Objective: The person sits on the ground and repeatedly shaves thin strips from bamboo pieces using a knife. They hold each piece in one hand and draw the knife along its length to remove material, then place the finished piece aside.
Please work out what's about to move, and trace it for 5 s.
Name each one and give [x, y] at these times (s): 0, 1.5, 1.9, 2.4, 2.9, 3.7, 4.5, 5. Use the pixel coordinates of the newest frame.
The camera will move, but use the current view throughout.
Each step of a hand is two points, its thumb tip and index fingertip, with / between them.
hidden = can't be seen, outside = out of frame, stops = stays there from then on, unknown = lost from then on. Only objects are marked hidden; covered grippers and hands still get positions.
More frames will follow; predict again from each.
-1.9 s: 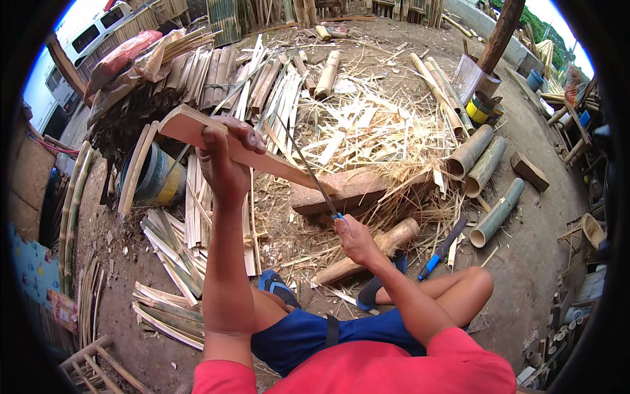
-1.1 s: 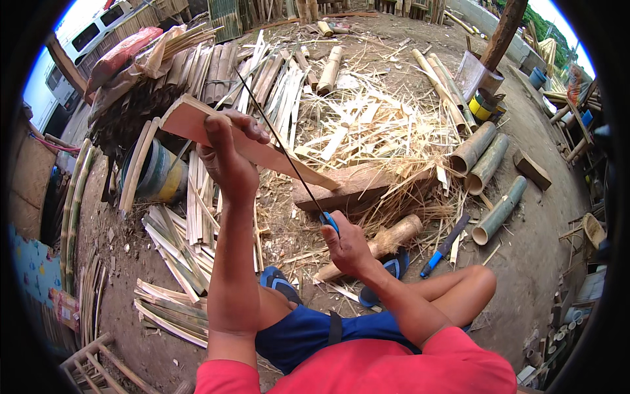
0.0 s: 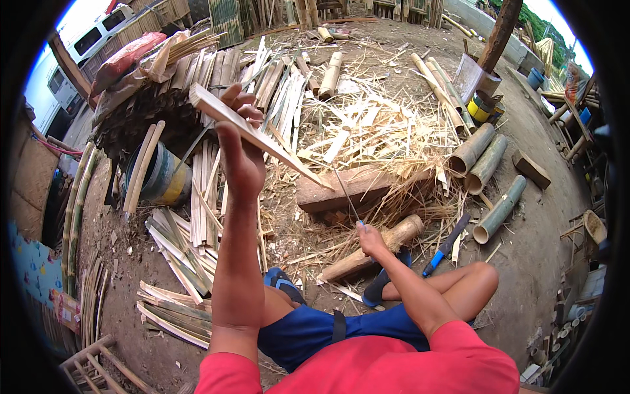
long knife with blue handle: [350, 204] [334, 194] [331, 194] [349, 210] [351, 215] [291, 177] [329, 191] [334, 196]
flat bamboo slat: [260, 140] [250, 134] [254, 137] [249, 133] [210, 106] [262, 163] [259, 157] [250, 153]
left hand: [211, 127]/[238, 91] [244, 119]/[246, 125] [250, 124]/[251, 133] [291, 154]/[285, 146] [248, 130]/[242, 127] [252, 133]/[254, 133] [245, 128]/[246, 135] [233, 125]/[229, 119]
right hand: [356, 221]/[360, 235] [347, 219]/[351, 235] [343, 217]/[348, 231] [359, 231]/[362, 245] [357, 241]/[364, 246] [320, 227]/[321, 209] [334, 209]/[342, 204] [334, 214]/[342, 212]

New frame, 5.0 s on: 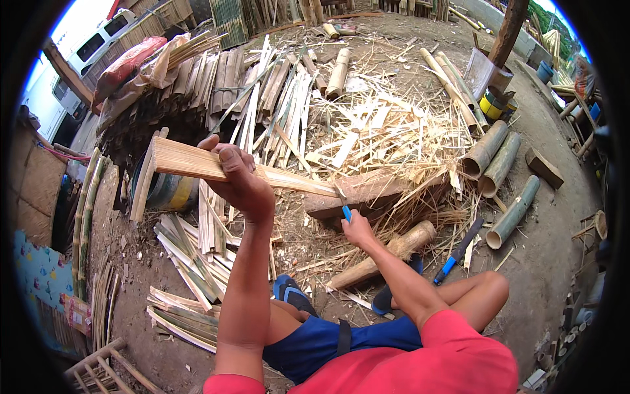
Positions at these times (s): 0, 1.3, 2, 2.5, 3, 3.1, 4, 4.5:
long knife with blue handle: [344, 203] [316, 205] [364, 212] [323, 188] [329, 193] [351, 207] [277, 244] [247, 265]
flat bamboo slat: [246, 174] [251, 172] [261, 170] [267, 149] [259, 145] [257, 146] [220, 275] [197, 266]
left hand: [224, 146]/[221, 137] [207, 146]/[223, 154] [224, 153]/[247, 157] [263, 148]/[262, 140] [259, 129]/[251, 129] [256, 133]/[248, 130] [233, 284]/[225, 288] [206, 324]/[194, 334]
right hand: [344, 222]/[351, 220] [341, 237]/[348, 239] [370, 231]/[375, 243] [346, 232]/[350, 239] [338, 226]/[342, 234] [353, 225]/[358, 236] [300, 258]/[314, 258] [272, 271]/[284, 266]

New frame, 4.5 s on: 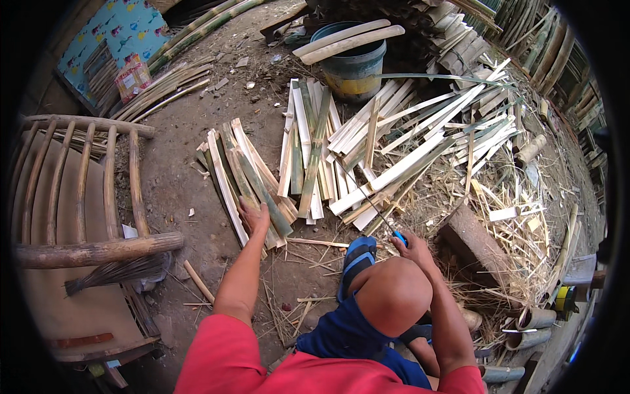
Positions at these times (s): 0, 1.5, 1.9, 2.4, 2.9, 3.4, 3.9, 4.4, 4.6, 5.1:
long knife with blue handle: [376, 209] [487, 264] [495, 283] [559, 256] [522, 264] [540, 243] [547, 229] [498, 261] [519, 236] [501, 238]
curved bamboo slat: hidden [522, 138] [568, 236] [573, 276] [576, 279] [570, 283] [567, 281] [570, 296] [568, 287] [566, 251]
left hand: [263, 204]/[239, 199] [540, 141]/[533, 108] [595, 208]/[594, 190] [598, 249]/[601, 240] [597, 256]/[600, 247] [597, 256]/[595, 242] [591, 254]/[590, 241] [593, 273]/[593, 263] [593, 264]/[590, 248] [586, 222]/[590, 208]
right hand: [393, 239]/[401, 244] [461, 295]/[458, 299] [471, 317]/[476, 311] [518, 308]/[534, 296] [501, 300]/[507, 300] [505, 303]/[513, 294] [504, 302]/[514, 297] [484, 289]/[489, 289] [491, 290]/[498, 285] [481, 264]/[478, 265]

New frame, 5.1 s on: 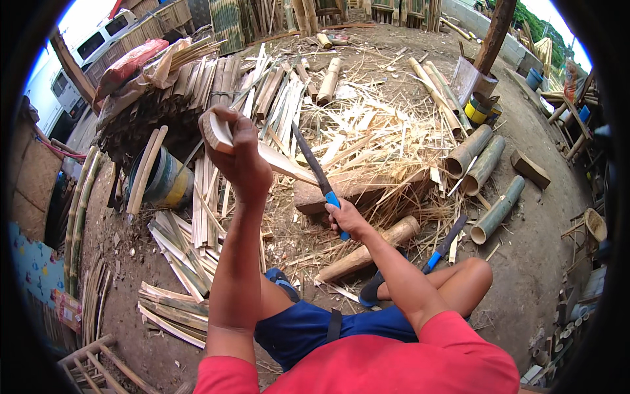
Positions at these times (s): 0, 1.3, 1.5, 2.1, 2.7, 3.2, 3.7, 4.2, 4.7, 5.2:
long knife with blue handle: [319, 174] [309, 107] [324, 179] [317, 179] [368, 192] [316, 178] [329, 184] [297, 176] [343, 201] [347, 199]
curved bamboo slat: [262, 154] [277, 124] [266, 134] [252, 146] [255, 141] [262, 157] [258, 152] [264, 150] [253, 155] [251, 157]
left hand: [243, 122]/[237, 112] [273, 90]/[261, 86] [252, 102]/[245, 98] [216, 106]/[213, 99] [208, 109]/[211, 96] [229, 142]/[246, 134] [219, 130]/[241, 126] [229, 122]/[238, 118] [209, 125]/[216, 119] [183, 138]/[210, 121]
right hand: [326, 205]/[330, 207] [330, 180]/[334, 172] [333, 201]/[340, 202] [336, 217]/[342, 216] [377, 227]/[380, 224] [337, 220]/[341, 231] [349, 223]/[351, 233] [321, 215]/[328, 219] [344, 218]/[346, 232] [347, 215]/[351, 226]

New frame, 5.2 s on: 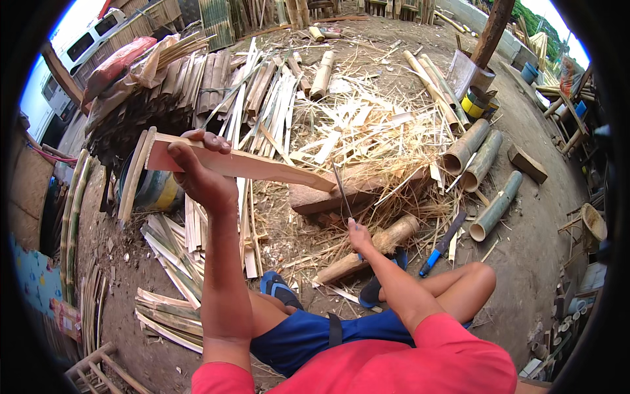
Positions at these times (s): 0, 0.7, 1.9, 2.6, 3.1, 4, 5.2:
long knife with blue handle: [345, 200] [286, 187] [342, 198] [351, 215] [350, 218] [325, 189] [336, 182]
curved bamboo slat: [243, 165] [248, 164] [260, 150] [250, 84] [249, 148] [243, 171] [246, 166]
left hand: [165, 148]/[196, 126] [217, 124]/[215, 136] [261, 136]/[260, 141] [247, 127]/[233, 117] [255, 131]/[239, 117] [206, 147]/[218, 137] [223, 145]/[241, 152]
right hand: [346, 217]/[350, 227] [317, 228]/[323, 230] [354, 222]/[360, 234] [359, 241]/[359, 252] [356, 250]/[360, 241] [331, 214]/[337, 211] [348, 222]/[353, 215]

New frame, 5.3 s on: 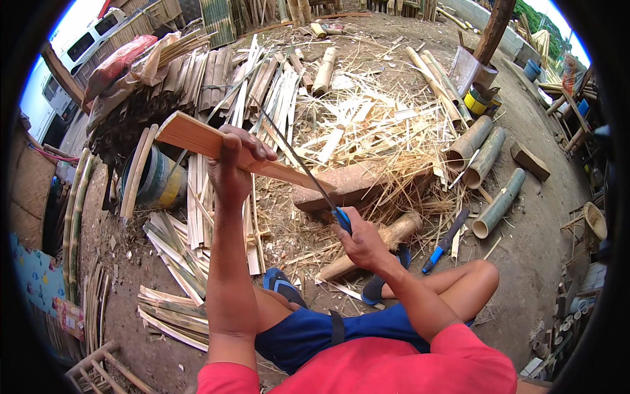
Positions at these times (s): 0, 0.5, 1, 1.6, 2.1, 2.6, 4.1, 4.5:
long knife with blue handle: [315, 182] [312, 185] [320, 192] [334, 204] [313, 198] [345, 217] [281, 239] [256, 258]
curved bamboo slat: [248, 160] [246, 161] [244, 163] [242, 159] [242, 154] [241, 155] [189, 256] [188, 261]
left hand: [229, 139]/[247, 146] [234, 135]/[224, 127] [234, 140]/[229, 131] [238, 138]/[225, 131] [214, 143]/[215, 126] [217, 138]/[209, 137] [211, 257]/[204, 267] [199, 316]/[189, 330]
right hand: [339, 228]/[344, 218] [331, 228]/[337, 217] [324, 217]/[331, 213] [340, 225]/[347, 226] [329, 232]/[335, 230] [353, 237]/[360, 243] [303, 253]/[315, 252] [271, 264]/[281, 258]

